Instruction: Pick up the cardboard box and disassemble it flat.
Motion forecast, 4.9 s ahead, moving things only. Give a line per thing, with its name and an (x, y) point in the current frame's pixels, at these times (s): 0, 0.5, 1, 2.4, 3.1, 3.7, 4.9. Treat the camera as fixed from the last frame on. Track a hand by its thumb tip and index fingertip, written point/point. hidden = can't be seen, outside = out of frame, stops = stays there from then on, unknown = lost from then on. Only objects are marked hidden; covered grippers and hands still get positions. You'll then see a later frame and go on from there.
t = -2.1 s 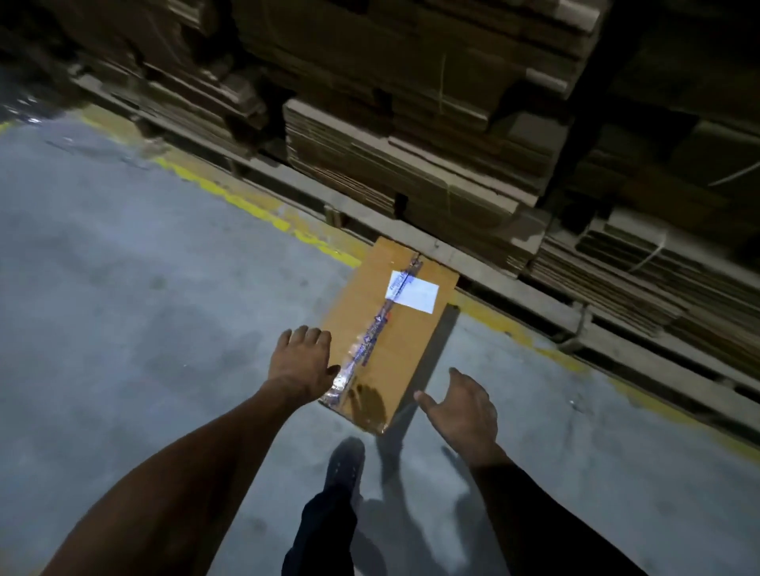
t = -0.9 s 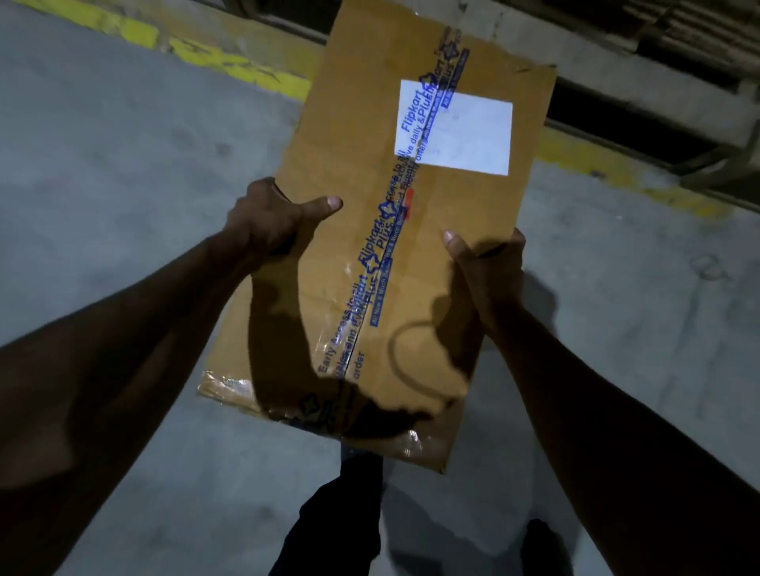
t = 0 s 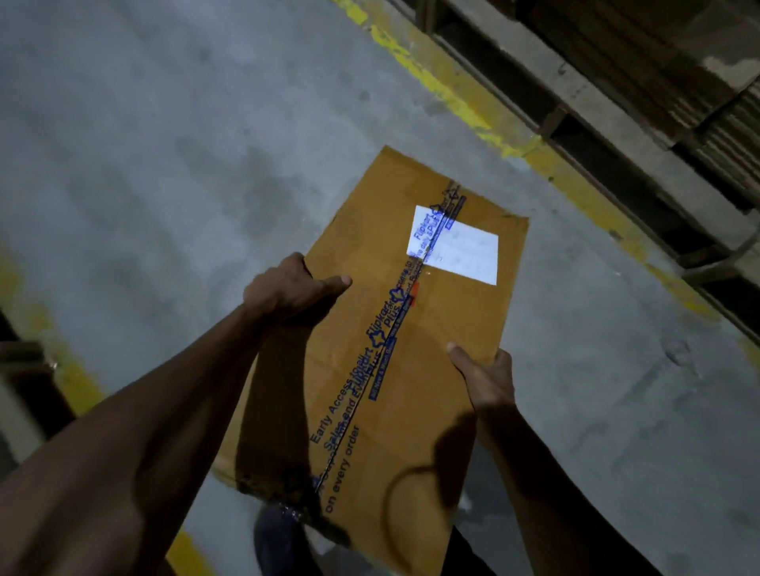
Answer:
brown cardboard box with white labels: (382, 350) (227, 501) (218, 502) (212, 567) outside outside outside
left hand: (353, 274)/(305, 277) (178, 459)/(166, 470) (199, 522)/(155, 505) outside outside outside outside
right hand: (446, 347)/(474, 348) (281, 453)/(320, 421) (277, 462)/(313, 434) outside/(318, 547) outside outside outside

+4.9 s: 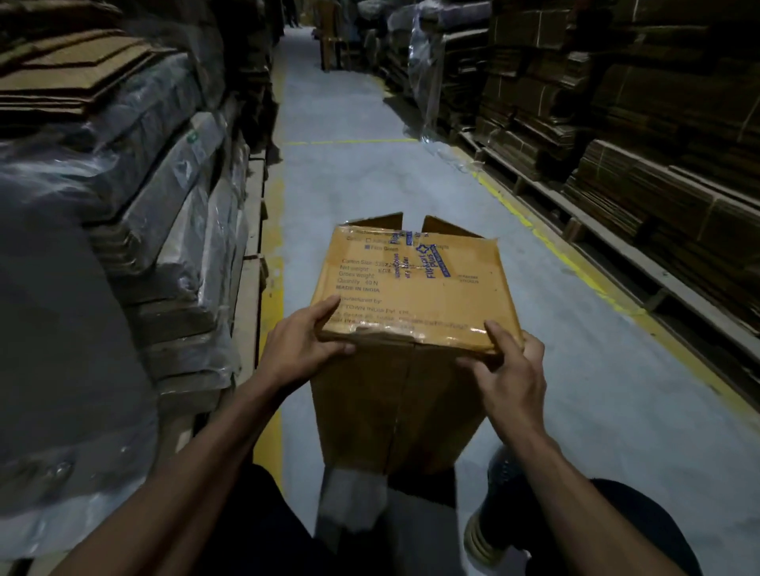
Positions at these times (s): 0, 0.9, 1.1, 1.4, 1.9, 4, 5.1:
brown cardboard box with white labels: (410, 338) (416, 371) (412, 368) (408, 351) (399, 360) (365, 379) (382, 382)
left hand: (355, 351)/(334, 294) (373, 306)/(336, 297) (357, 353)/(329, 348) (348, 373)/(320, 379) (347, 347)/(323, 370) (324, 387)/(312, 382) (324, 400)/(314, 418)
right hand: (461, 359)/(491, 321) (470, 331)/(504, 327) (445, 381)/(478, 377) (423, 414)/(455, 415) (438, 387)/(455, 401) (433, 399)/(462, 383) (377, 400)/(375, 383)

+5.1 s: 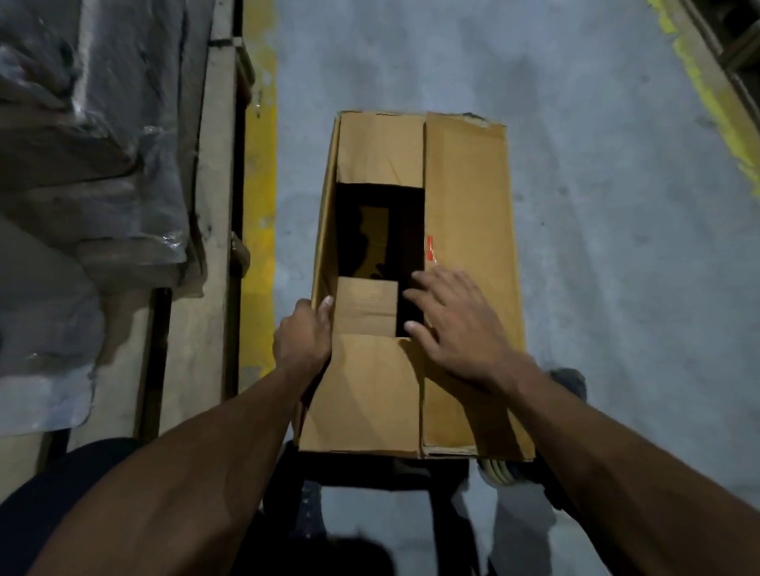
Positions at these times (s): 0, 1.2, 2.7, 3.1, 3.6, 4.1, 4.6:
brown cardboard box with white labels: (413, 285) (436, 290) (404, 247) (395, 287) (381, 274) (377, 336) (386, 311)
left hand: (325, 297)/(311, 316) (326, 295)/(310, 313) (433, 279)/(384, 306) (419, 432)/(397, 401) (403, 432)/(389, 424) (398, 515)/(382, 469) (397, 199)/(392, 218)
right hand: (405, 321)/(403, 288) (514, 305)/(542, 303) (495, 291)/(507, 313) (486, 338)/(504, 341) (486, 367)/(495, 362) (490, 411)/(499, 425) (486, 262)/(516, 245)

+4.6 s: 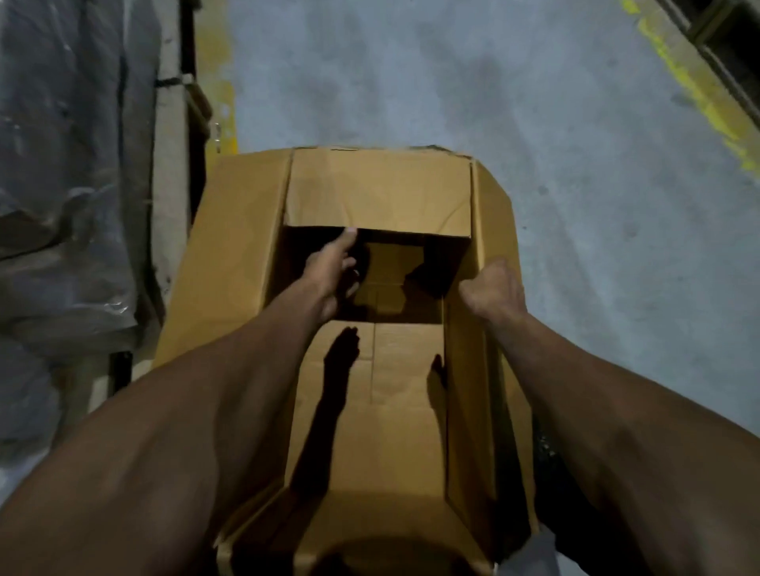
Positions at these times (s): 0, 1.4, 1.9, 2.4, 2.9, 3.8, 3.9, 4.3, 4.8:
brown cardboard box with white labels: (362, 350) (373, 304) (360, 305) (363, 331) (374, 352) (399, 351) (406, 354) (402, 348) (397, 302)
left hand: (357, 231)/(358, 249) (398, 156)/(376, 156) (381, 172)/(369, 140) (296, 306)/(262, 258) (284, 359)/(266, 341) (241, 344)/(245, 334) (234, 352)/(240, 337) (252, 332)/(218, 268) (452, 454)/(439, 402)
right hand: (463, 285)/(495, 262) (464, 270)/(483, 254) (468, 273)/(486, 256) (464, 278)/(486, 264) (471, 375)/(487, 367) (577, 355)/(581, 342) (596, 368)/(596, 350) (598, 351)/(603, 354) (584, 331)/(596, 330)

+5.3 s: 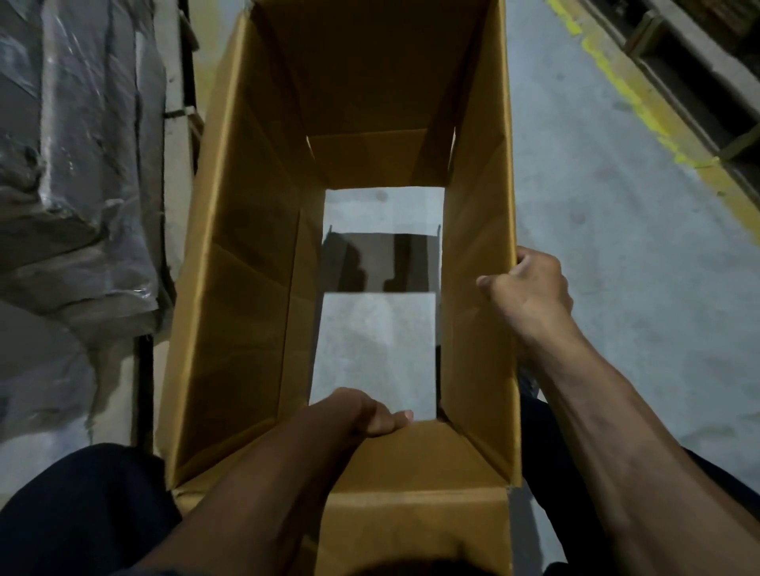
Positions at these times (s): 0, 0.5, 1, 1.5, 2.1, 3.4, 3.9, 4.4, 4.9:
brown cardboard box with white labels: (356, 279) (365, 278) (438, 282) (473, 303) (416, 267) (412, 229) (397, 242) (395, 232) (389, 210)
left hand: (414, 415)/(379, 438) (359, 319)/(353, 269) (310, 330)/(317, 244) (447, 416)/(414, 311) (386, 257)/(374, 254) (300, 314)/(306, 325) (274, 338)/(302, 336) (179, 236)/(220, 267) (284, 209)/(286, 230)
right hand: (481, 262)/(489, 250) (495, 264)/(505, 258) (539, 255)/(539, 256) (547, 278)/(538, 258) (480, 235)/(495, 231) (473, 290)/(478, 284) (468, 294)/(482, 287) (469, 305)/(482, 295) (460, 292)/(458, 285)

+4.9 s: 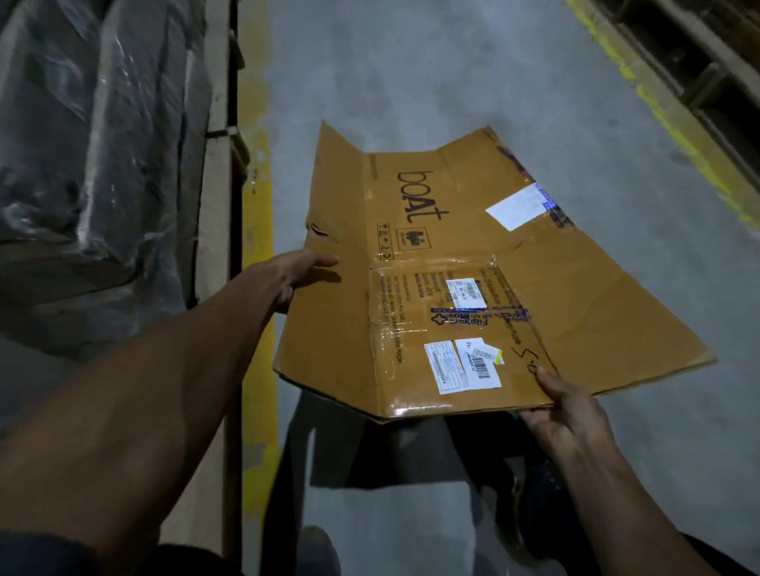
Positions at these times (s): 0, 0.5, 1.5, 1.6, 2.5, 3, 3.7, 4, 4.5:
brown cardboard box with white labels: (457, 273) (460, 240) hidden hidden hidden hidden hidden hidden hidden
left hand: (343, 264)/(339, 283) (322, 238)/(296, 246) unknown
right hand: (531, 373)/(528, 362) (561, 345)/(556, 337) unknown

